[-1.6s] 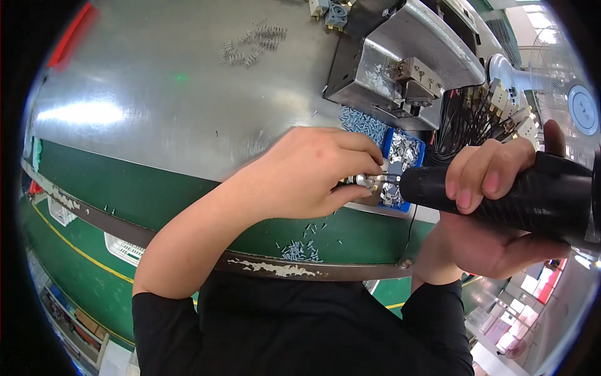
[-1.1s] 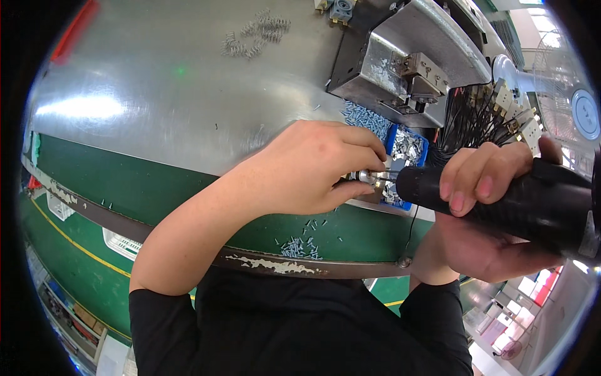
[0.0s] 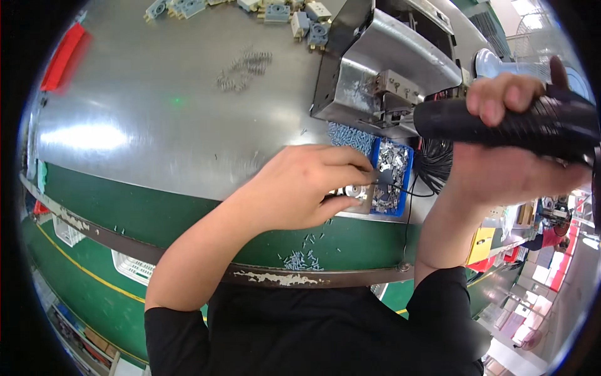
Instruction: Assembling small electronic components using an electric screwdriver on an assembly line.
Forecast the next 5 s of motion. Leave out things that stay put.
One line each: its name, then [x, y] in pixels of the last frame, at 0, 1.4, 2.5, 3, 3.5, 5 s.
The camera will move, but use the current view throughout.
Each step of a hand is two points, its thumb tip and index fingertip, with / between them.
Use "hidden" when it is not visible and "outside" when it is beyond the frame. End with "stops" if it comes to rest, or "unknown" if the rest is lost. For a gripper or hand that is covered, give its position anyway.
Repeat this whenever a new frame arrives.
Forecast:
black electric screwdriver: [507, 123] [500, 99] [467, 186] [466, 201] [455, 201] [465, 191]
left hand: [348, 200]/[365, 184] [348, 202]/[365, 182] [347, 200]/[355, 178] [347, 201]/[361, 177] [344, 200]/[358, 176] [347, 200]/[357, 172]
right hand: [582, 226]/[546, 87] [582, 163]/[500, 20] [546, 291]/[500, 71] [526, 318]/[527, 108] [516, 322]/[503, 103] [531, 312]/[515, 79]

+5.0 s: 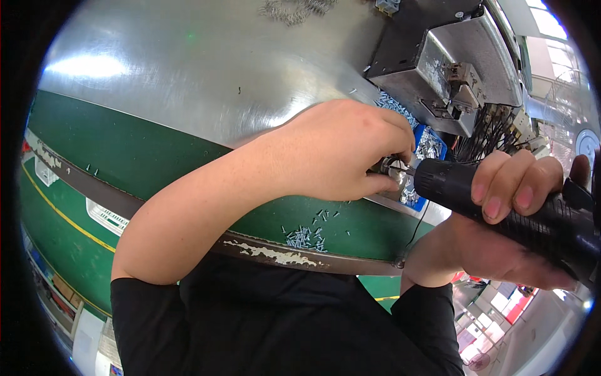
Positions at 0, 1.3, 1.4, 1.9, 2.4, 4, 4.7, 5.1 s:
black electric screwdriver: [512, 207] [509, 208] [509, 208] [508, 209] [544, 149] [505, 71] stops
thermostat assembly with black lead: [394, 170] [392, 171] [391, 170] [386, 167] [389, 173] [470, 211] [495, 234] [495, 234]
round metal capsule with black lead: [399, 263] [399, 263] [399, 263] [399, 263] [399, 263] [399, 263] [404, 273] [395, 222]
left hand: [378, 181]/[397, 154] [374, 178]/[394, 157] [375, 176]/[394, 156] [371, 179]/[393, 157] [382, 183]/[405, 166] [385, 250]/[422, 207] [378, 246]/[388, 228] [378, 275]/[423, 219]
right hand: [547, 327]/[581, 132] [532, 332]/[581, 173] [527, 332]/[574, 179] [533, 321]/[578, 141] [592, 218]/[557, 97] [470, 197]/[494, 207] [406, 245]/[417, 223] [427, 198]/[425, 185]

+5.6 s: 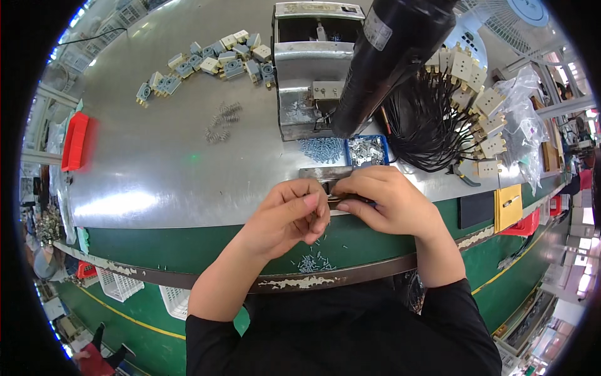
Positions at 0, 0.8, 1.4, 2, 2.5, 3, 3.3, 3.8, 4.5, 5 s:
round metal capsule with black lead: [329, 201] [320, 207] [340, 214] [372, 234] [363, 203] [354, 175] [345, 169] [344, 171] [348, 167] [392, 172]
left hand: [311, 189]/[318, 212] [326, 203]/[332, 207] [345, 219]/[362, 201] [369, 247]/[376, 231] [342, 199]/[363, 192] [358, 181]/[357, 165] [342, 173]/[346, 163] [346, 168]/[351, 172] [354, 167]/[344, 177] [259, 121]/[262, 124]
right hand: [342, 204]/[341, 195] [360, 198]/[356, 191] [361, 218]/[374, 205] [382, 243]/[390, 219] [377, 201]/[361, 188] [382, 189]/[357, 158] [368, 180]/[353, 159] [370, 177]/[352, 156] [367, 184]/[350, 159] [381, 182]/[375, 160]

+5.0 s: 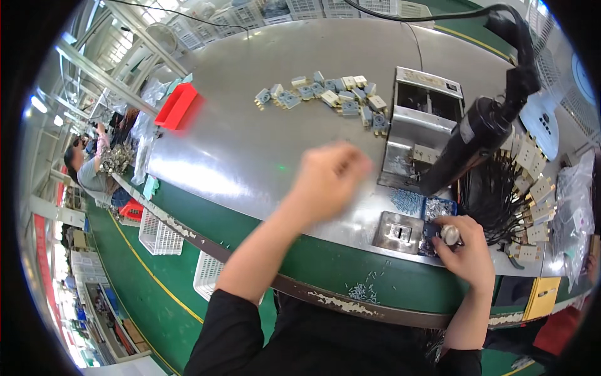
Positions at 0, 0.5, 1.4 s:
round metal capsule with black lead: [451, 234] [428, 243] [449, 222]
blue-gray switch block with brass terminals: [263, 97] [262, 99] [328, 204]
left hand: [361, 162]/[362, 165] [263, 106]/[259, 96] [315, 201]/[334, 168]
right hand: [440, 241]/[440, 220] [437, 245]/[434, 239] [443, 224]/[445, 223]

